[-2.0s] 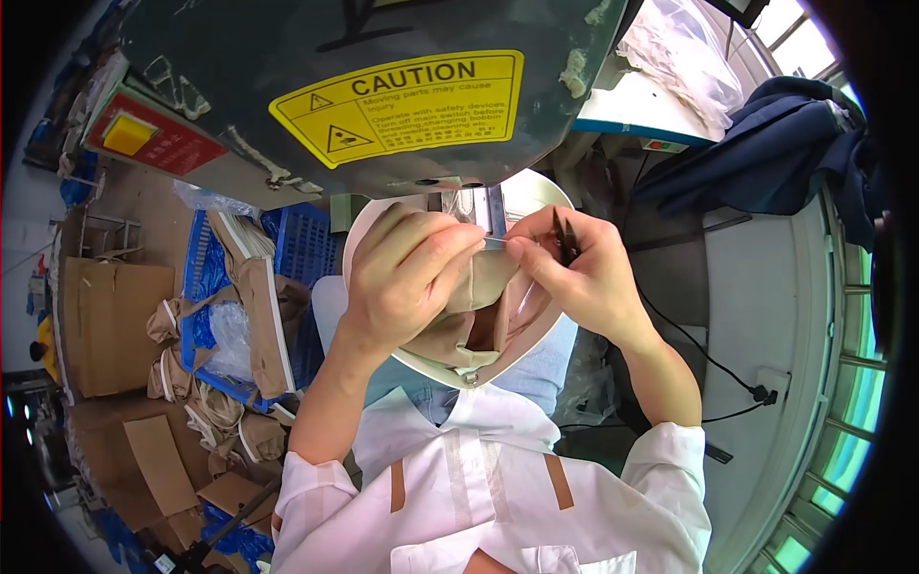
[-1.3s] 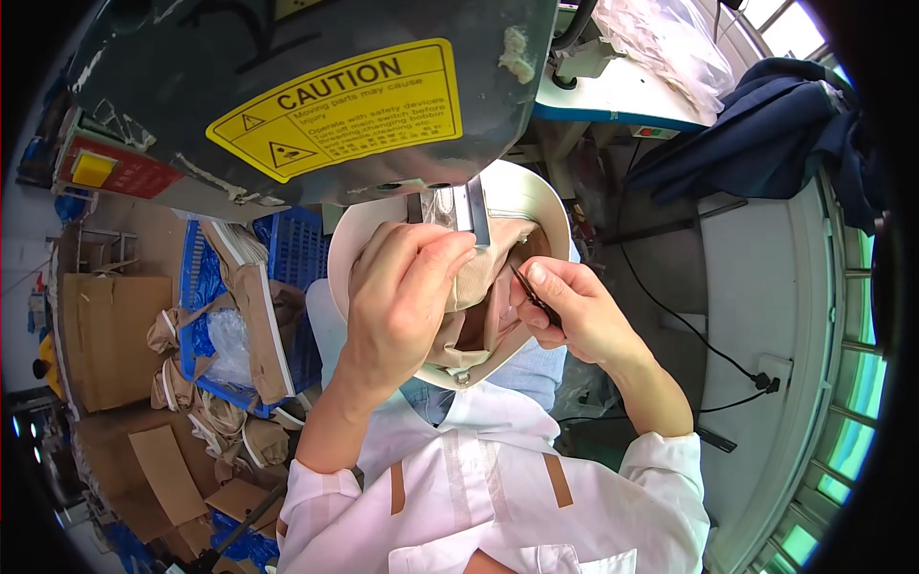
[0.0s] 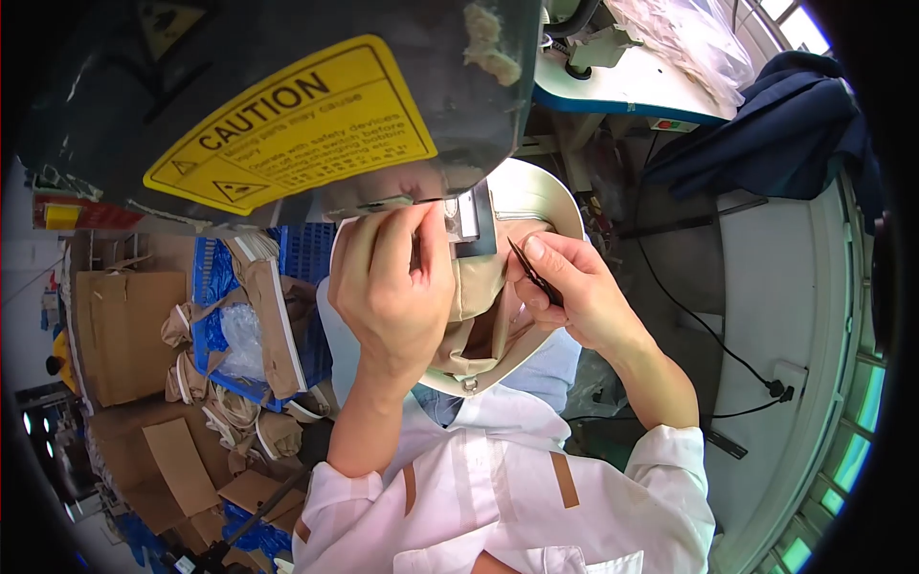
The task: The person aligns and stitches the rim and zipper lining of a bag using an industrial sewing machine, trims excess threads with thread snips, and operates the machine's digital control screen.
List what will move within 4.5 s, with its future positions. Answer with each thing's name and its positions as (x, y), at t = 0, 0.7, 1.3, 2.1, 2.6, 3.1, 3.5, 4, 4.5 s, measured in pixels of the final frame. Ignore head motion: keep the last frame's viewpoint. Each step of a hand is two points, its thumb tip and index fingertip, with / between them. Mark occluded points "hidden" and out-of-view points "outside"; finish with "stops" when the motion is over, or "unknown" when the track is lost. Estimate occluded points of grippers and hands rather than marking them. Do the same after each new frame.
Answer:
beige bag with cream rim: (462, 283) (472, 279) (472, 277) (479, 281) (483, 281) (476, 285) stops
black thread snips: (536, 273) (546, 275) (543, 275) (536, 161) (496, 153) (490, 150) (506, 149) (526, 147) (588, 216)
left hand: (424, 210)/(423, 204) (431, 205)/(428, 212) (431, 205)/(423, 219) (436, 204)/(425, 212) (434, 199)/(420, 212) (428, 201)/(418, 219) (432, 201)/(419, 215) (457, 235)/(448, 223) (519, 243)/(512, 212)
right hand: (529, 236)/(513, 274) (538, 241)/(523, 277) (537, 245)/(522, 280) (491, 181)/(485, 124) (469, 179)/(444, 105) (466, 182)/(454, 114) (466, 190)/(464, 134) (503, 161)/(507, 115) (554, 207)/(542, 182)

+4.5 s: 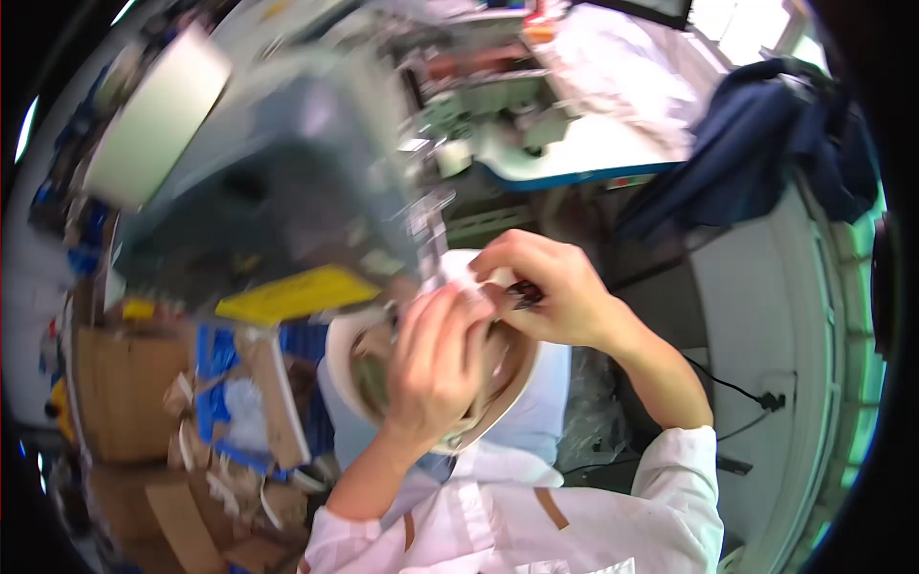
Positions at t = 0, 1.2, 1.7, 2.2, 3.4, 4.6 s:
beige bag with cream rim: (438, 356) (458, 345) (448, 349) (436, 353) (414, 355) (433, 358)
black thread snips: (526, 294) (628, 4) outside outside outside outside
left hand: (474, 322)/(465, 298) (476, 323)/(462, 295) (479, 326)/(461, 296) (482, 328)/(462, 296) (481, 323)/(453, 286) (424, 370)/(421, 355)
right hand: (499, 290)/(484, 273) (623, 1)/(636, 10) outside outside outside outside/(599, 2)

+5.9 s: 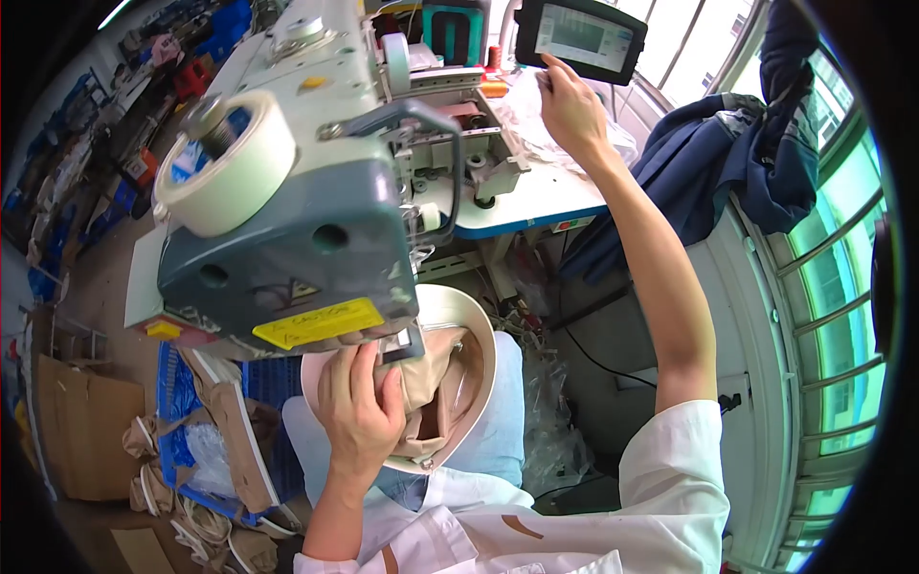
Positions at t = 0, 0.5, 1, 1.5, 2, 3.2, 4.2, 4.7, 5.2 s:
beige bag with cream rim: (406, 380) (411, 386) (408, 376) (412, 374) (411, 377) (411, 384) (410, 384) (392, 373) (386, 368)
black thread snips: (546, 80) (547, 69) (548, 59) (549, 49) (552, 48) (530, 430) (619, 321) (563, 251) (502, 271)
left hand: (387, 372)/(373, 344) (392, 378)/(384, 361) (398, 378)/(381, 345) (390, 379)/(379, 345) (394, 383)/(380, 350) (396, 385)/(379, 351) (355, 334)/(352, 317) (358, 320)/(369, 295) (355, 315)/(356, 301)
right hand: (542, 77)/(548, 77) (551, 327)/(549, 314) (565, 149)/(568, 117) (551, 56)/(552, 22) (553, 54)/(557, 21) (525, 430)/(531, 422) (604, 302)/(585, 289) (504, 204)/(433, 187) (545, 154)/(477, 155)

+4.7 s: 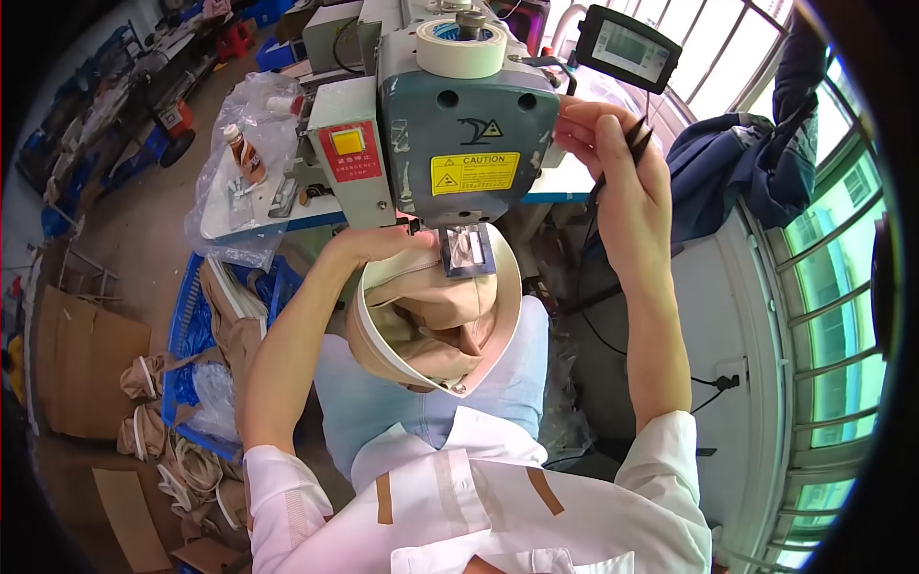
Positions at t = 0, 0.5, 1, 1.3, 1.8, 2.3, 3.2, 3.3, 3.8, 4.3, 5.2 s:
beige bag with cream rim: (438, 306) (430, 304) (429, 361) (421, 377) (349, 361) (346, 364) (261, 448) (269, 454) (135, 468) (159, 443) hidden
beige bag with cream rim: (237, 337) (237, 337) (237, 337) (237, 337) (237, 337) (237, 337) (237, 337) (237, 337) (237, 337) (218, 381) (214, 375)
black thread snips: (632, 146) (588, 170) (611, 172) (628, 199) (434, 312) (420, 309) (305, 347) (310, 352) (403, 348) (428, 379) (389, 388)
left hand: (430, 239)/(439, 222) (425, 236)/(424, 228) (435, 298)/(426, 303) (423, 332)/(413, 334) (359, 321)/(355, 319) (356, 327)/(357, 321) (220, 430)/(212, 425) (229, 440)/(223, 434) (114, 492)/(105, 495) (255, 397)/(243, 387) (186, 404)/(183, 404)
right hand: (606, 115)/(562, 106) (620, 103)/(589, 94) (641, 121)/(599, 110) (638, 155)/(604, 144) (444, 308)/(445, 294) (437, 300)/(434, 294) (301, 359)/(311, 346) (305, 361)/(318, 350) (394, 357)/(396, 345) (416, 380)/(424, 376) (380, 390)/(386, 387)

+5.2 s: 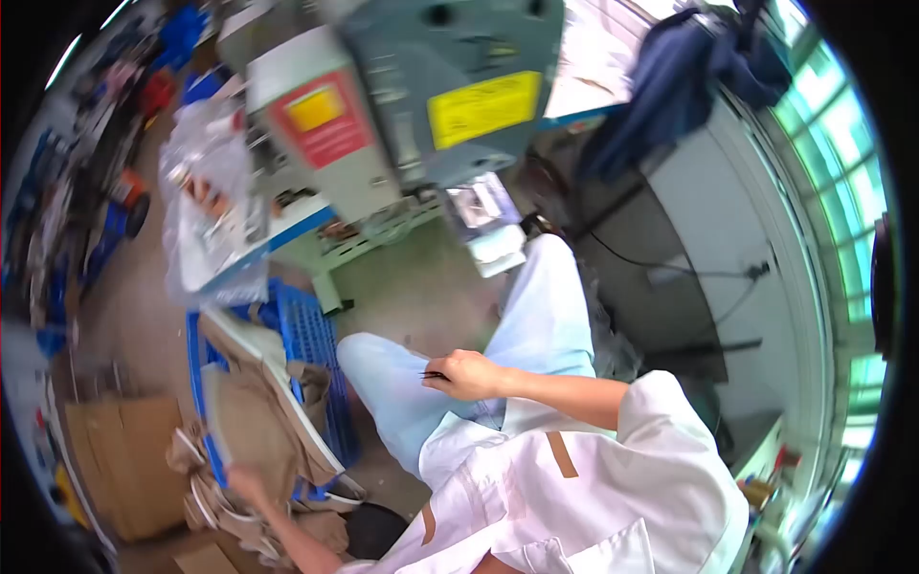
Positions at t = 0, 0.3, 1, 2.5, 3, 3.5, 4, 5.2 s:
beige bag with cream rim: (251, 428) (151, 494) (401, 373) (517, 363) (481, 304) (485, 304) (486, 311) (515, 263)
black thread snips: (435, 376) (439, 377) hidden (578, 263) (526, 163) (531, 159) hidden hidden
left hand: (235, 463)/(232, 465) (185, 503)/(176, 507) (417, 428)/(380, 387) (468, 301)/(470, 317) (410, 223)/(417, 230) (393, 236)/(405, 231) (383, 234)/(394, 229) (376, 228)/(390, 247)
right hand: (427, 383)/(431, 376) (431, 385)/(433, 379) (421, 405)/(384, 366) (556, 279)/(548, 288) (506, 179)/(503, 190) (504, 170)/(499, 183) (501, 168)/(501, 181) (544, 151)/(533, 169)

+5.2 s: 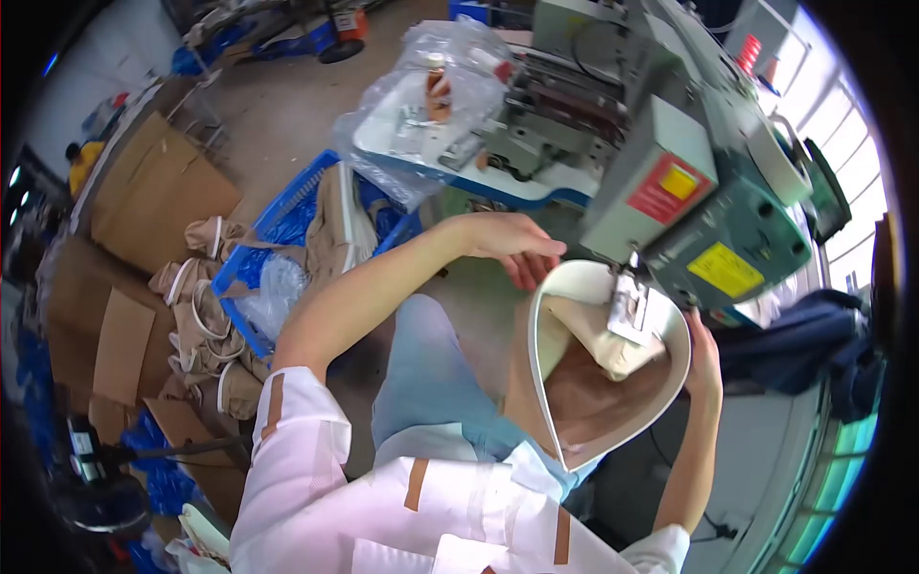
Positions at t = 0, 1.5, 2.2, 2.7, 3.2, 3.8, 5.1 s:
black thread snips: hidden (655, 416) (647, 413) (654, 396) (654, 401) (656, 417) hidden
small cream tab with metal ring: hidden (603, 372) (592, 400) (595, 398) (600, 395) (610, 388) (644, 310)
left hand: (561, 253)/(551, 273) (592, 387)/(612, 349) (587, 390)/(604, 370) (578, 406)/(606, 387) (586, 403)/(611, 387) (599, 391)/(605, 378) (618, 336)/(629, 321)
right hand: (693, 312)/(676, 317) (621, 387)/(632, 372) (593, 407)/(608, 388) (601, 417)/(615, 408) (600, 405)/(622, 390) (614, 400)/(639, 384) (658, 293)/(657, 281)

